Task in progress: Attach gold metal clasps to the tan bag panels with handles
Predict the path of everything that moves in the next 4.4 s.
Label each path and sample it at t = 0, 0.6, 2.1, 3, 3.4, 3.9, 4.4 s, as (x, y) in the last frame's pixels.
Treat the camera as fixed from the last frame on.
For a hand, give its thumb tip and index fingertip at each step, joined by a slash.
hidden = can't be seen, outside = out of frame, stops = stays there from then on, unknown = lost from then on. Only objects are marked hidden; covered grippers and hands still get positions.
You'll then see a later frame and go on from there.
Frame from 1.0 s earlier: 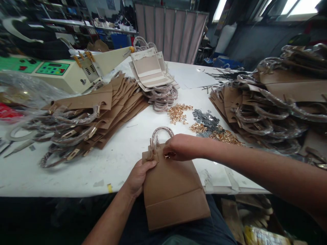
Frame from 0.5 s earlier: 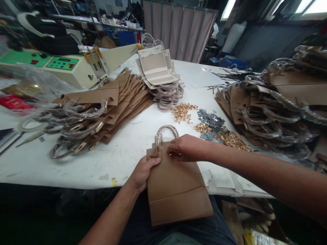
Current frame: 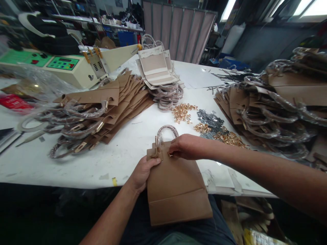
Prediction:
tan bag panel with handles: (177, 185) (177, 185) (176, 189) (175, 193) (182, 207) outside (226, 242)
gold twist-lock clasp: (171, 154) (171, 155) (170, 159) (168, 155) (178, 173) outside hidden
left hand: (162, 160)/(165, 156) (163, 160)/(165, 155) (162, 164)/(165, 159) (160, 163)/(162, 158) (166, 181)/(168, 169) (185, 232)/(197, 223) outside
right hand: (177, 154)/(174, 159) (177, 155)/(175, 160) (172, 158)/(173, 159) (169, 156)/(168, 151) (190, 173)/(189, 152) (250, 234)/(253, 244) outside/(232, 242)

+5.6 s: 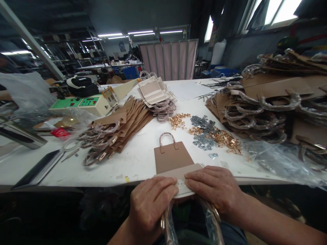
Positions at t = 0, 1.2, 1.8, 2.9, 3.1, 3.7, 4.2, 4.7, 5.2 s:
tan bag panel with handles: (181, 180) (167, 175) (180, 167) (174, 177) (175, 176) (174, 191) (184, 197) (183, 203) (184, 206)
gold twist-lock clasp: hidden (158, 145) (172, 145) (163, 149) (164, 147) (176, 160) (188, 163) (189, 164) (192, 165)
small gold metal clasp: hidden hidden hidden (223, 157) (225, 156) (168, 169) (181, 174) (182, 179) (180, 175)
left hand: (173, 197)/(180, 192) (147, 144)/(141, 138) (167, 144)/(161, 148) (150, 152)/(151, 153) (149, 150)/(149, 147) (154, 171)/(158, 162) (165, 175)/(166, 169) (168, 176)/(171, 164) (170, 180)/(174, 169)
right hand: (193, 194)/(187, 187) (186, 162)/(177, 160) (227, 151)/(226, 149) (227, 163)/(223, 159) (226, 161)/(224, 159) (170, 174)/(170, 169) (186, 179)/(186, 179) (184, 183)/(184, 188) (183, 182)/(183, 190)

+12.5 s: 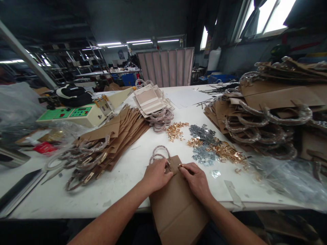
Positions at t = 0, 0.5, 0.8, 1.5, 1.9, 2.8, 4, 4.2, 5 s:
tan bag panel with handles: (176, 204) (180, 213) (184, 225) outside outside hidden (162, 120) (147, 93) (137, 103)
small gold metal clasp: (154, 194) (155, 196) (158, 203) hidden hidden hidden hidden hidden hidden
small gold metal clasp: (180, 166) (182, 171) (188, 173) (195, 184) (196, 183) hidden hidden hidden hidden
left hand: (172, 173)/(168, 166) (175, 175)/(168, 168) (179, 179)/(173, 169) (188, 187)/(186, 182) (190, 187)/(187, 184) unknown
right hand: (182, 168)/(180, 168) (186, 175)/(184, 174) (193, 180)/(188, 171) (200, 188)/(192, 184) (202, 189)/(195, 189) unknown

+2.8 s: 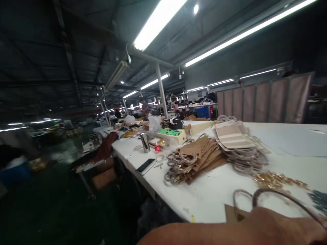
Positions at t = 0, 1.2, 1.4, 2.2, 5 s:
tan bag panel with handles: hidden (278, 159) (242, 126) (231, 131) (231, 131)

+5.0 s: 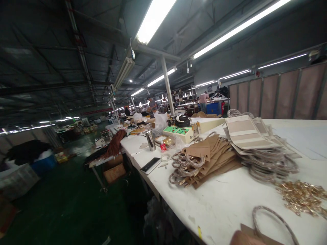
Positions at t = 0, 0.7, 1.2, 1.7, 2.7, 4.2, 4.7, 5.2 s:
tan bag panel with handles: (263, 238) (263, 238) (263, 238) (263, 238) outside outside outside outside

